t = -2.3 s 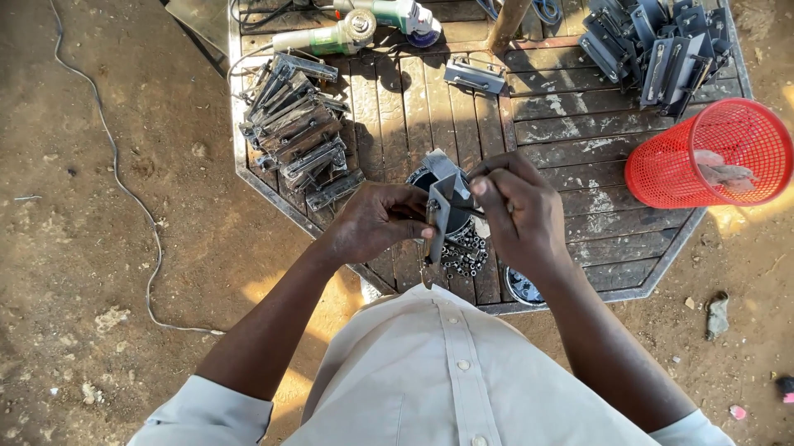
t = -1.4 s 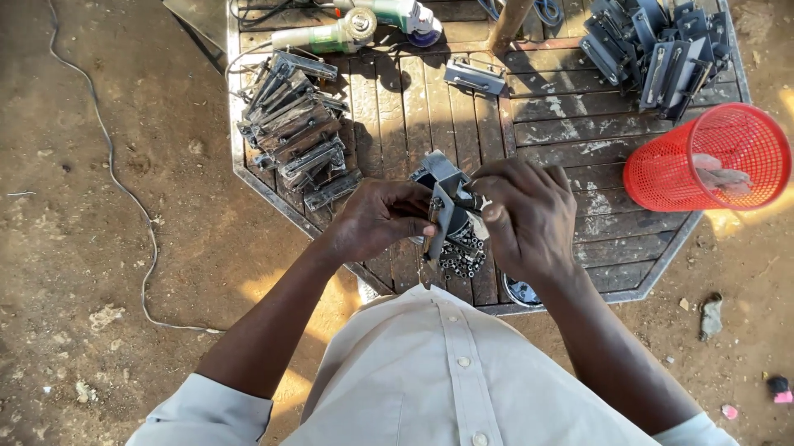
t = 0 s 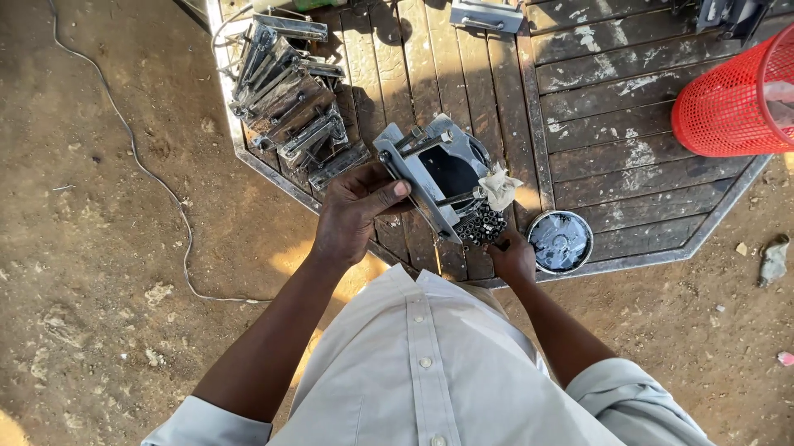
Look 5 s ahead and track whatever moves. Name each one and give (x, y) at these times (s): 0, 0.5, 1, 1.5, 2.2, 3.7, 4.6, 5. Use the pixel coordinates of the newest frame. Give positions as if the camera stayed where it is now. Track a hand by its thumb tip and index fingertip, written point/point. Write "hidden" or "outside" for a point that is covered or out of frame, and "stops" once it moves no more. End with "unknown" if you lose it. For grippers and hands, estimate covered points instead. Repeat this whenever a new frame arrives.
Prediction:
grey metal bracket with bolts: (416, 182) (403, 177) (396, 177) (402, 180) (403, 182) (401, 176) (392, 180) (376, 183)
small steel nut: hidden (475, 190) (467, 204) (469, 214) (468, 216) (471, 209) (467, 205) (446, 195)
left hand: (411, 184)/(404, 182) (391, 181)/(386, 178) (385, 185)/(378, 183) (391, 188)/(385, 180) (390, 192)/(386, 183) (390, 192)/(386, 177) (386, 194)/(379, 168) (366, 195)/(360, 174)
right hand: (489, 245)/(497, 242) (480, 219)/(485, 203) (466, 237)/(470, 218) (457, 240)/(463, 229) (461, 225)/(467, 254) (466, 226)/(485, 229) (480, 238)/(478, 232) (506, 188)/(522, 187)

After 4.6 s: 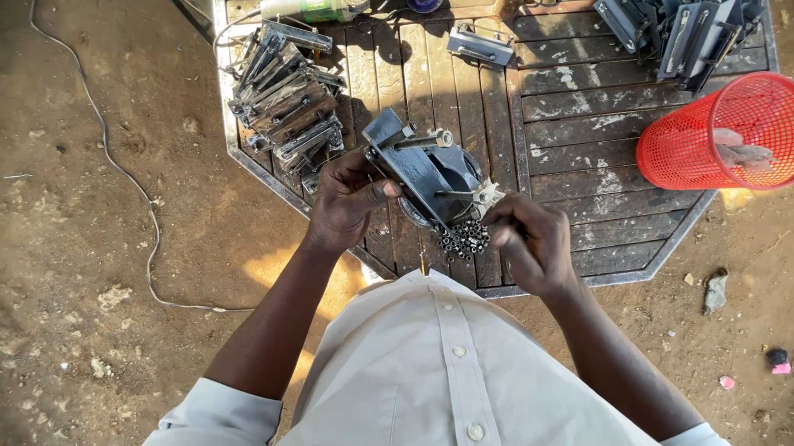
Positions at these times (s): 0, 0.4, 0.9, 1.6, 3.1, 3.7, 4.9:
grey metal bracket with bolts: (411, 170) (391, 175) (377, 170) (356, 151) (351, 131) (356, 128) (351, 124)
paintbrush with rag-wrapped handle: (464, 171) (461, 173) (463, 167) (493, 170) (514, 170) stops
small steel nut: (479, 197) (457, 190) (439, 175) (413, 146) (410, 125) (414, 126) (404, 118)
left hand: (404, 183)/(399, 158) (381, 185)/(376, 165) (364, 180)/(359, 163) (340, 163)/(330, 144) (331, 149)/(326, 115) (335, 144)/(333, 111) (330, 141)/(331, 115)
right hand: (491, 227)/(483, 225) (496, 198)/(510, 199) (467, 188)/(499, 189) (543, 193)/(528, 198) (561, 200)/(560, 201) (556, 191)/(560, 203) (552, 196)/(564, 205)

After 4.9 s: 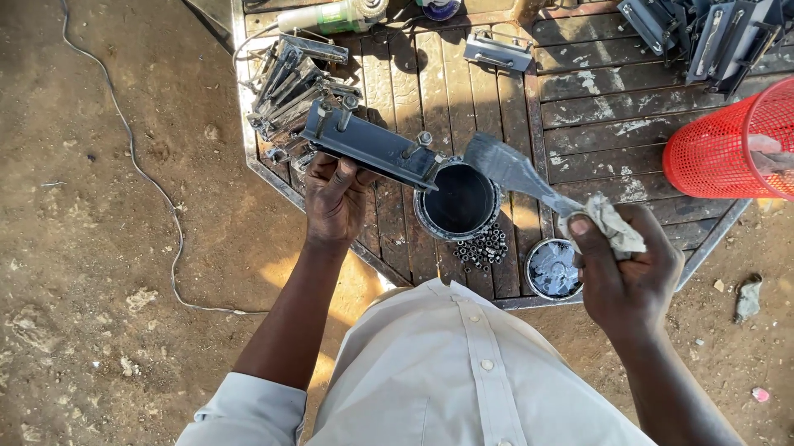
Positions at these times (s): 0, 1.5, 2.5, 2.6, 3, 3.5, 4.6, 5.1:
grey metal bracket with bolts: (371, 145) (423, 144) (427, 135) (425, 135) (431, 139) (420, 135) (416, 138) (419, 144)
paintbrush with rag-wrapped handle: (540, 188) (496, 212) (529, 212) (517, 214) (517, 195) (492, 208) (493, 210) (507, 214)
left hand: (350, 163)/(351, 137) (405, 132)/(404, 143) (407, 128)/(405, 138) (404, 126)/(403, 136) (413, 132)/(413, 139) (403, 130)/(410, 139) (397, 133)/(395, 152) (395, 136)/(391, 156)
right hand: (578, 222)/(590, 231) (529, 250)/(541, 248) (554, 231)/(555, 240) (546, 233)/(551, 242) (552, 223)/(542, 231) (495, 210)/(510, 203) (513, 239)/(525, 244) (530, 246)/(541, 253)

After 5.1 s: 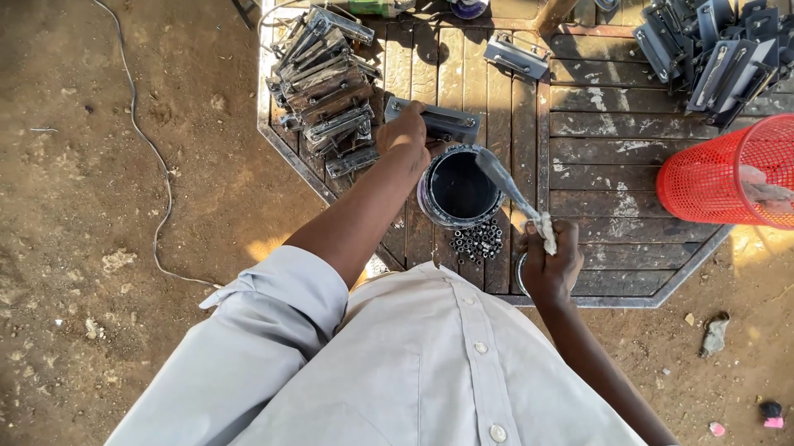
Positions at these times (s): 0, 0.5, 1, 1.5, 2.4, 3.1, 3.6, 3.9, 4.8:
paintbrush with rag-wrapped handle: (512, 192) (510, 188) (513, 188) (517, 188) (540, 185) (525, 164) (534, 162) (534, 187) (553, 178)
left hand: (412, 108)/(403, 130) (422, 115)/(414, 124) (418, 112)/(412, 133) (414, 113)/(404, 136) (420, 114)/(411, 136) (431, 119)/(410, 129) (432, 118)/(408, 129) (417, 117)/(403, 134) (436, 115)/(421, 127)
right hand: (531, 225)/(541, 232) (527, 220)/(538, 225) (531, 218)/(539, 220) (534, 219)/(544, 225) (561, 211)/(569, 216) (557, 182)/(553, 188) (564, 182)/(562, 186) (568, 209)/(564, 215) (588, 202)/(582, 208)

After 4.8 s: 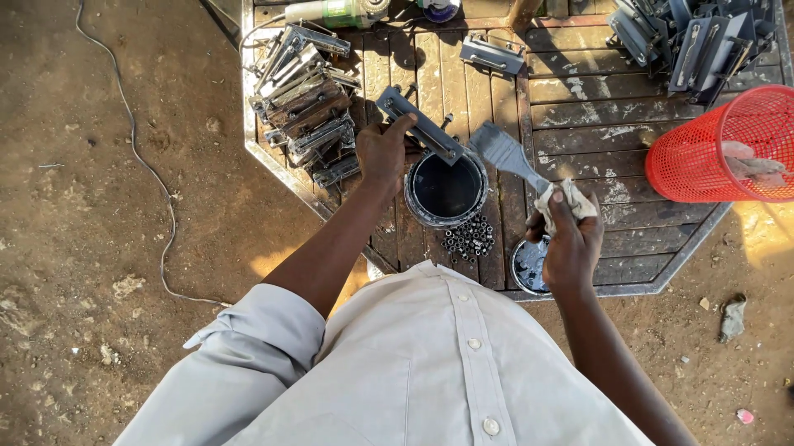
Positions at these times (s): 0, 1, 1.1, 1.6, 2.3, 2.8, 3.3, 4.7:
grey metal bracket with bolts: (419, 124) (420, 136) (418, 135) (419, 133) (424, 136) (423, 137) (426, 136) (431, 145)
paintbrush with rag-wrapped handle: (524, 170) (507, 190) (516, 198) (510, 204) (490, 191) (472, 190) (474, 188) (524, 181)
left hand: (411, 118)/(399, 131) (417, 127)/(395, 138) (406, 128)/(384, 134) (404, 122)/(407, 136) (411, 124)/(407, 134) (406, 127)/(406, 138) (411, 125)/(407, 136) (431, 134)/(411, 142)
right hand: (560, 191)/(555, 197) (539, 210)/(538, 215) (549, 220)/(547, 224) (537, 230)/(537, 234) (508, 217)/(520, 222) (486, 207)/(495, 211) (493, 205)/(501, 212) (554, 193)/(558, 199)

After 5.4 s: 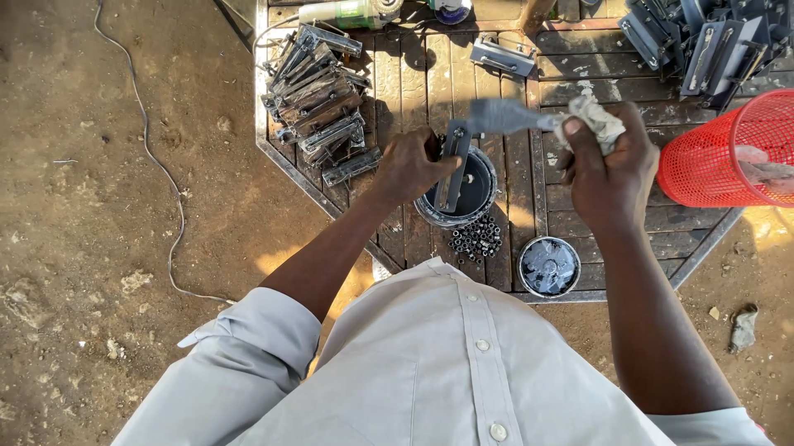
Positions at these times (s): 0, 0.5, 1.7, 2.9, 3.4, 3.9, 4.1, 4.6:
grey metal bracket with bolts: (453, 166) (459, 161) (434, 158) (431, 139) (414, 134) (414, 126) (407, 121) (400, 112)
paintbrush with rag-wrapped handle: (536, 120) (531, 143) (543, 156) (590, 172) (555, 163) (534, 181) (561, 180) (500, 179)
small steel nut: hidden hidden hidden (484, 154) (468, 149) (475, 133) (461, 120) (447, 98)
left hand: (461, 164)/(430, 130) (464, 183)/(445, 156) (455, 175)/(458, 170) (411, 153)/(417, 133) (392, 149)/(391, 122) (400, 142)/(400, 108) (387, 140)/(381, 106) (376, 121)/(380, 97)
right hand: (574, 120)/(578, 124) (575, 152)/(578, 153) (578, 157)/(583, 154) (637, 206)/(639, 217) (601, 198)/(601, 197) (565, 204)/(579, 220) (586, 215)/(607, 222) (532, 226)/(523, 205)

